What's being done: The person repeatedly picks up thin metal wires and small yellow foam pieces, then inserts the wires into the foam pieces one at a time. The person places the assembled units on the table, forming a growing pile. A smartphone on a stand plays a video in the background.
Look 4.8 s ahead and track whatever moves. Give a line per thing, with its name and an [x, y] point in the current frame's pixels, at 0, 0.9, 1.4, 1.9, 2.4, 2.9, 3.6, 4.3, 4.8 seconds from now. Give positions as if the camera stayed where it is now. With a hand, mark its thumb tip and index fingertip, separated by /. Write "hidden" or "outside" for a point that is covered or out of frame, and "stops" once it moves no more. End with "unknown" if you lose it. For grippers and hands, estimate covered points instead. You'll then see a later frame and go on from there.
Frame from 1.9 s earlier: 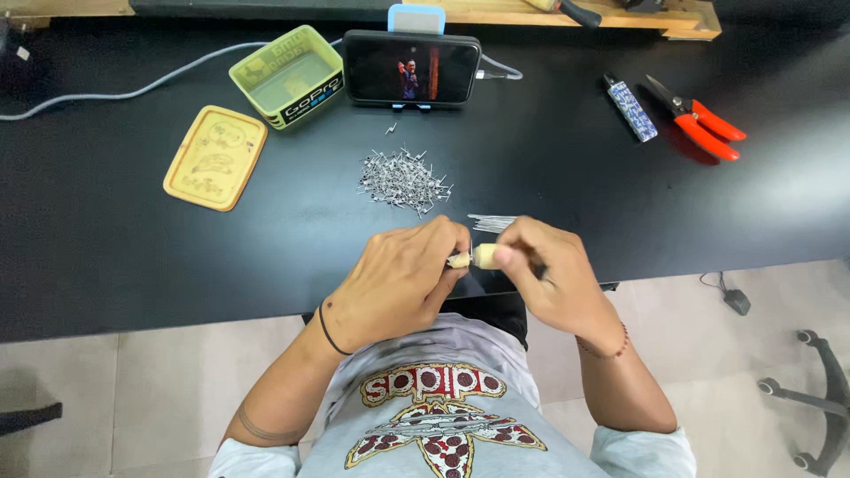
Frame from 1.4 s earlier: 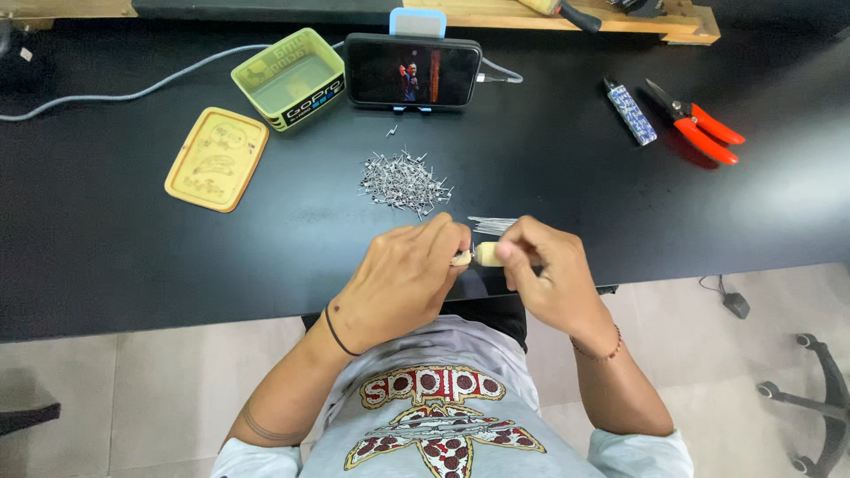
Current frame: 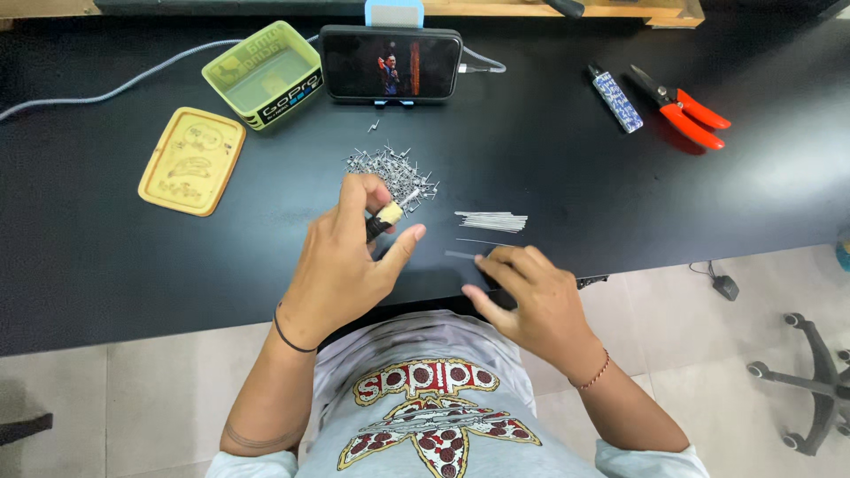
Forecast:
black-handled winding tool with yellow tip: [388, 215] [442, 314] [435, 280] [431, 270] [439, 269] [440, 268] [452, 267] [441, 260] [440, 253]
wooden tool with yellow padded grip: hidden hidden hidden [488, 258] [471, 262] [472, 265] [481, 262] [473, 253] [475, 245]
thin metal wire: [464, 255] [462, 309] [452, 288] [451, 271] [457, 294] [453, 278] [461, 264] [455, 250] [454, 246]
left hand: [421, 234]/[386, 200] [447, 317]/[453, 306] [447, 288]/[456, 270] [442, 283]/[447, 262] [448, 279]/[449, 261] [442, 276]/[454, 257] [444, 274]/[471, 252] [444, 263]/[436, 256] [442, 273]/[436, 247]
right hand: [472, 286]/[477, 265] [485, 285]/[469, 297] [470, 299]/[459, 295] [488, 276]/[493, 251] [478, 274]/[480, 245] [478, 275]/[480, 253] [494, 225]/[496, 278] [480, 238]/[477, 262] [483, 251]/[478, 229]

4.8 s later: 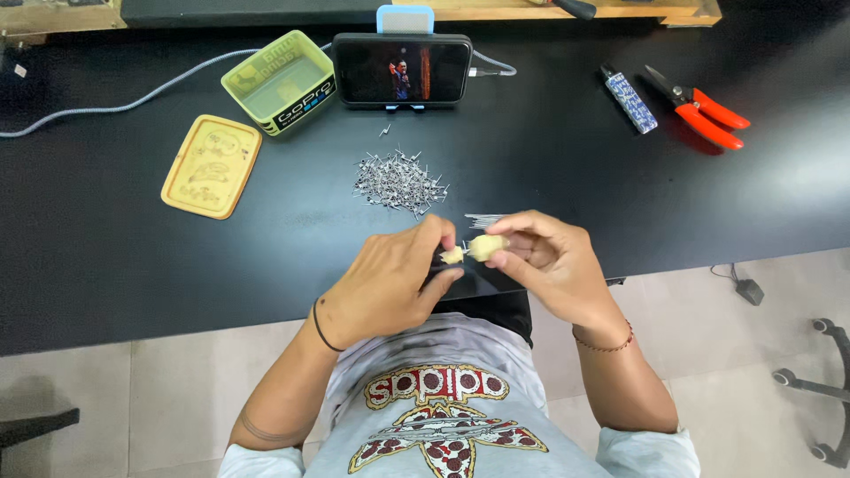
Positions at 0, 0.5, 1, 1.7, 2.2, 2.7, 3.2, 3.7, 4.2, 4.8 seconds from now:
black-handled winding tool with yellow tip: [452, 255] [387, 196] [422, 278] [454, 313] [450, 301] [440, 272] [453, 259] [469, 248] [458, 238] [445, 232]
wooden tool with yellow padded grip: [486, 247] [510, 268] [535, 290] hidden hidden [514, 257] [487, 254] [495, 247] [484, 234] [473, 226]
thin metal wire: hidden [488, 242] [485, 277] [473, 304] [468, 299] [466, 278] [470, 249] [474, 222] [460, 209] [452, 225]
left hand: [454, 275]/[447, 249] [415, 230]/[376, 187] [434, 297]/[428, 263] [457, 319]/[462, 306] [453, 310]/[462, 290] [458, 284]/[459, 266] [462, 272]/[467, 255] [460, 253]/[484, 233] [452, 247]/[471, 226] [445, 240]/[454, 225]
right hand: [494, 253]/[489, 231] [495, 272]/[498, 249] [494, 279]/[490, 279] [496, 286]/[478, 299] [493, 285]/[475, 293] [511, 273]/[513, 255] [495, 268]/[492, 240] [503, 212]/[513, 266] [497, 197]/[505, 255] [481, 243]/[486, 217]

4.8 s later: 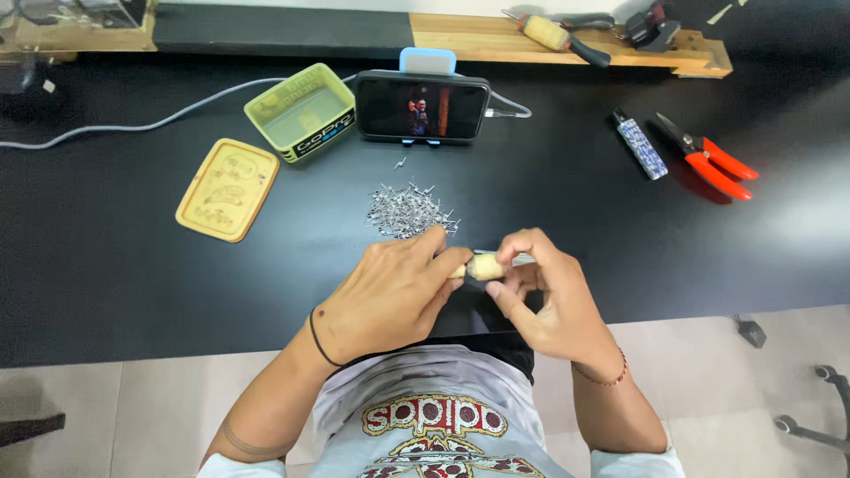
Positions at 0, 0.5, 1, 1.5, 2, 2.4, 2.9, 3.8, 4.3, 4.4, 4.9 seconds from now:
black-handled winding tool with yellow tip: [458, 272] [461, 271] [441, 260] [421, 249] [450, 295] [466, 326] [460, 290] [462, 281] [479, 293] [482, 294] [476, 287]
wooden tool with yellow padded grip: [486, 267] [491, 268] [514, 279] [540, 292] [569, 306] [553, 324] [547, 318] [494, 277] [506, 290] [508, 289] [498, 281]
thin metal wire: hidden hidden hidden [501, 269] [503, 283] [484, 320] [476, 295] [476, 280] [490, 285] [489, 284] [484, 280]
left hand: [458, 280]/[467, 265] [461, 279]/[462, 259] [387, 223]/[405, 209] [426, 263]/[413, 246] [451, 312]/[458, 283] [472, 333]/[477, 322] [470, 297]/[481, 282] [479, 290]/[479, 277] [476, 302]/[495, 275] [470, 296]/[503, 275] [468, 294]/[493, 272]
right hand: [493, 284]/[500, 259] [502, 251]/[490, 273] [519, 275]/[516, 271] [521, 281]/[521, 284] [522, 290]/[514, 290] [507, 303]/[493, 313] [492, 308]/[482, 303] [506, 289]/[502, 271] [520, 260]/[530, 307] [523, 253]/[527, 302] [515, 264]/[495, 258]

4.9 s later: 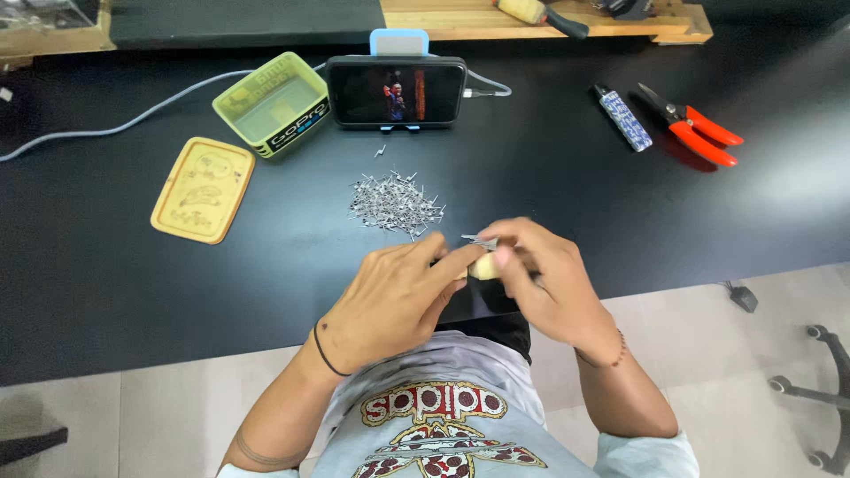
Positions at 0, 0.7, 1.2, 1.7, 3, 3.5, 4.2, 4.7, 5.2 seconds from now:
black-handled winding tool with yellow tip: [462, 275] [452, 267] [437, 252] [391, 218] [459, 325] [458, 327] [446, 282] [447, 275] [453, 278]
wooden tool with yellow padded grip: [485, 267] [483, 262] [508, 243] hidden hidden hidden [535, 308] [503, 265] [483, 275]
thin metal wire: [480, 258] [480, 258] [480, 258] [485, 262] [479, 316] [477, 319] [464, 288] [471, 278] [470, 288]
left hand: [455, 282]/[479, 259] [454, 270]/[460, 255] [438, 273]/[435, 236] [406, 236]/[389, 205] [462, 328]/[469, 319] [460, 330]/[470, 321] [456, 290]/[468, 273] [461, 286]/[465, 267] [466, 291]/[469, 275]
right hand: [501, 248]/[481, 244] [495, 253]/[491, 256] [512, 249]/[499, 231] [505, 264]/[506, 265] [505, 296]/[489, 310] [506, 295]/[487, 309] [485, 308]/[473, 304] [501, 284]/[506, 251] [499, 277]/[491, 276]

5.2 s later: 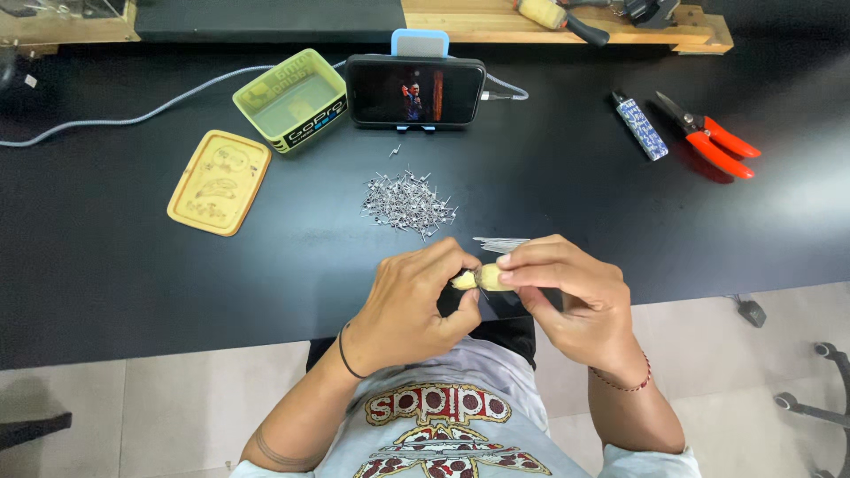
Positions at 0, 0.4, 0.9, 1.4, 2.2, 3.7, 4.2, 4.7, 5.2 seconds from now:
black-handled winding tool with yellow tip: [464, 280] [477, 287] [474, 282] [474, 279] [446, 249] [471, 323] [458, 283] [467, 283] [479, 294]
wooden tool with yellow padded grip: [494, 278] [506, 283] [504, 279] [500, 275] [537, 252] hidden [523, 277] [498, 280] [509, 291]
thin metal wire: [481, 291] [487, 260] [485, 278] hidden hidden hidden hidden hidden hidden
thin metal wire: hidden hidden hidden hidden [494, 268] [489, 316] [484, 291] [480, 282] [491, 273]
left hand: [476, 293]/[480, 278] [475, 300]/[493, 273] [472, 290]/[491, 270] [467, 288]/[490, 266] [438, 265]/[440, 246] [474, 330]/[483, 314] [471, 293]/[478, 275] [480, 295]/[485, 279] [479, 302]/[500, 272]
right hand: [510, 280]/[503, 279] [522, 261]/[528, 301] [516, 250]/[511, 291] [518, 241]/[525, 299] [541, 260]/[523, 236] [512, 300]/[496, 308] [533, 292]/[519, 285] [513, 288]/[508, 275] [528, 266]/[532, 309]

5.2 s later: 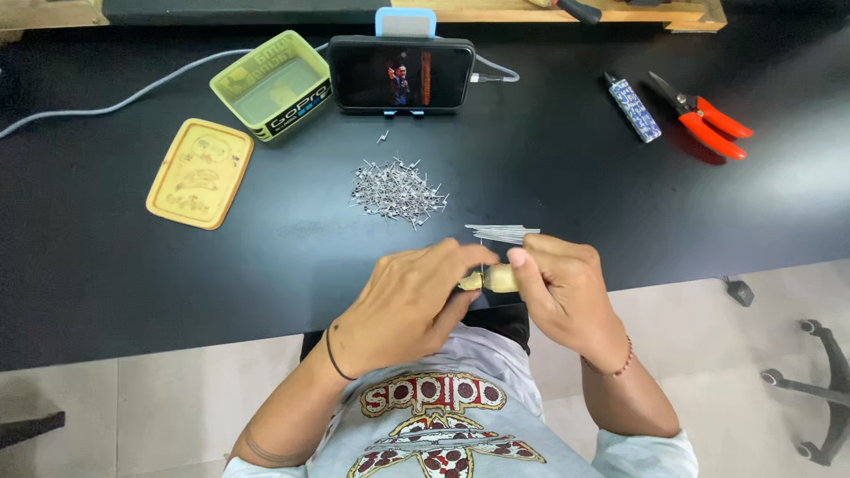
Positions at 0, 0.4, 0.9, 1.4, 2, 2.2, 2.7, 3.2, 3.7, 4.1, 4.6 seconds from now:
black-handled winding tool with yellow tip: [470, 281] [462, 273] [464, 266] [462, 264] [392, 208] [384, 206] [393, 226] [405, 241] [456, 302] [466, 316] [453, 272]
wooden tool with yellow padded grip: [501, 278] [491, 267] [494, 263] [493, 260] [542, 272] hidden hidden hidden [563, 294] [553, 297] [540, 300]
thin metal wire: hidden hidden hidden hidden [484, 259] [484, 261] [485, 261] [485, 259] [486, 289] [484, 308] [478, 296]
left hand: [470, 289]/[491, 258] [465, 280]/[471, 261] [468, 272]/[476, 256] [463, 265]/[462, 256] [411, 249]/[380, 196] [415, 238]/[378, 193] [419, 242]/[389, 214] [424, 253]/[399, 228] [460, 311]/[468, 292] [470, 321]/[476, 309] [465, 277]/[477, 262]
right hand: [520, 251]/[525, 294] [503, 255]/[504, 268] [505, 238]/[510, 276] [505, 235]/[513, 285] [510, 267]/[498, 258] [510, 271]/[506, 270] [508, 271]/[510, 274] [508, 267]/[507, 270] [513, 280]/[498, 281] [508, 285]/[490, 299] [491, 297]/[475, 289]

